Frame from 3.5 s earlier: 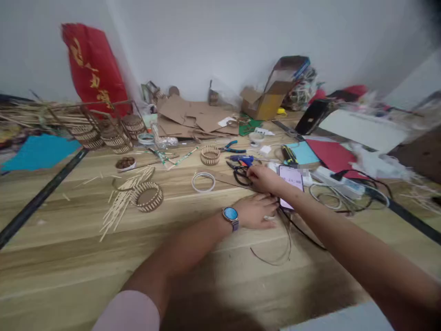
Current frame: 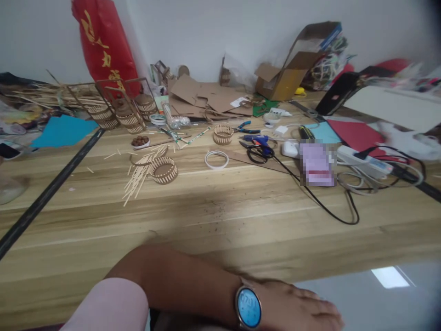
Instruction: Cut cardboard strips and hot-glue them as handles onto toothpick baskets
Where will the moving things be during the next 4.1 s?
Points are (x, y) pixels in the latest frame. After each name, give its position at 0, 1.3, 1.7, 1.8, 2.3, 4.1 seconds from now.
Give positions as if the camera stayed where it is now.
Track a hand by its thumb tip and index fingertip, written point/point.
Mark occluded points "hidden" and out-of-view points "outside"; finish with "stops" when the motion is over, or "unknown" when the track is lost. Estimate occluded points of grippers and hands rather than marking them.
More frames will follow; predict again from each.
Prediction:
woven toothpick basket: (223, 134) (223, 134) (223, 134) (223, 134) (221, 135) (166, 153)
left hand: outside/(339, 324) (190, 277)/(202, 238) (169, 193)/(171, 181) (169, 189)/(172, 177) (170, 179)/(172, 182) (159, 157)/(135, 134)

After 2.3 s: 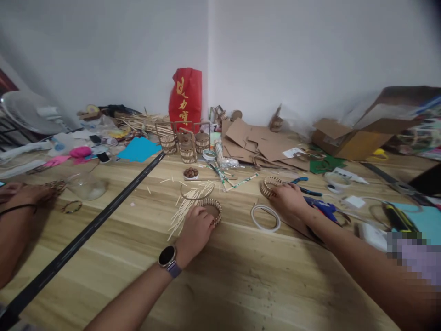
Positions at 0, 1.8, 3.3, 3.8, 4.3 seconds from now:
woven toothpick basket: (271, 188) (216, 197) stops
large cardboard sheet: (243, 154) (243, 154) (243, 154) (243, 154) (251, 148)
left hand: (211, 223)/(212, 226) (211, 203)/(197, 177) (219, 173)/(213, 163) (231, 153)/(228, 153) unknown
right hand: (262, 194)/(262, 186) (260, 239)/(244, 244) (303, 166)/(304, 161) (274, 167)/(275, 162) (265, 163)/(268, 159)

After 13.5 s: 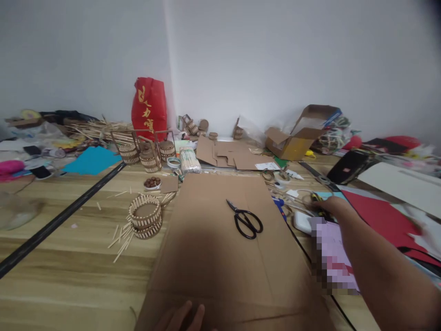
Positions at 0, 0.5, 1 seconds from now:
yellow and black utility knife: hidden (342, 183) (305, 249)

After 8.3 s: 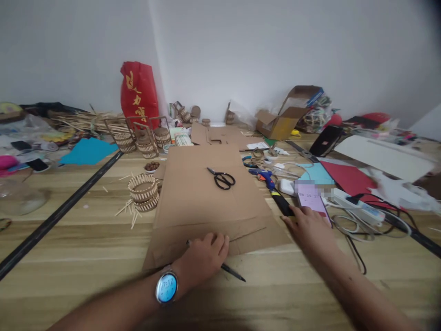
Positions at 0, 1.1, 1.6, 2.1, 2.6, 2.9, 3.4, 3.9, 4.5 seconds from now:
large cardboard sheet: (210, 202) (220, 192) (215, 188) stops
black pen: (224, 267) (173, 250) (178, 228) (282, 237) (292, 238) (296, 241) (290, 235) (291, 233) (296, 240)
left hand: (219, 252)/(225, 239) (171, 252)/(171, 231) (192, 233)/(187, 245) (242, 241)/(234, 236) (216, 234)/(219, 231) (212, 234)/(219, 233) (215, 234)/(219, 236) stops
right hand: (288, 214)/(290, 210) (269, 226)/(264, 219) (267, 226)/(259, 211) (264, 223)/(270, 226) (282, 223)/(285, 227) (287, 226)/(287, 229) (282, 225)/(280, 222) (281, 219)/(279, 220) (286, 226)/(284, 227)

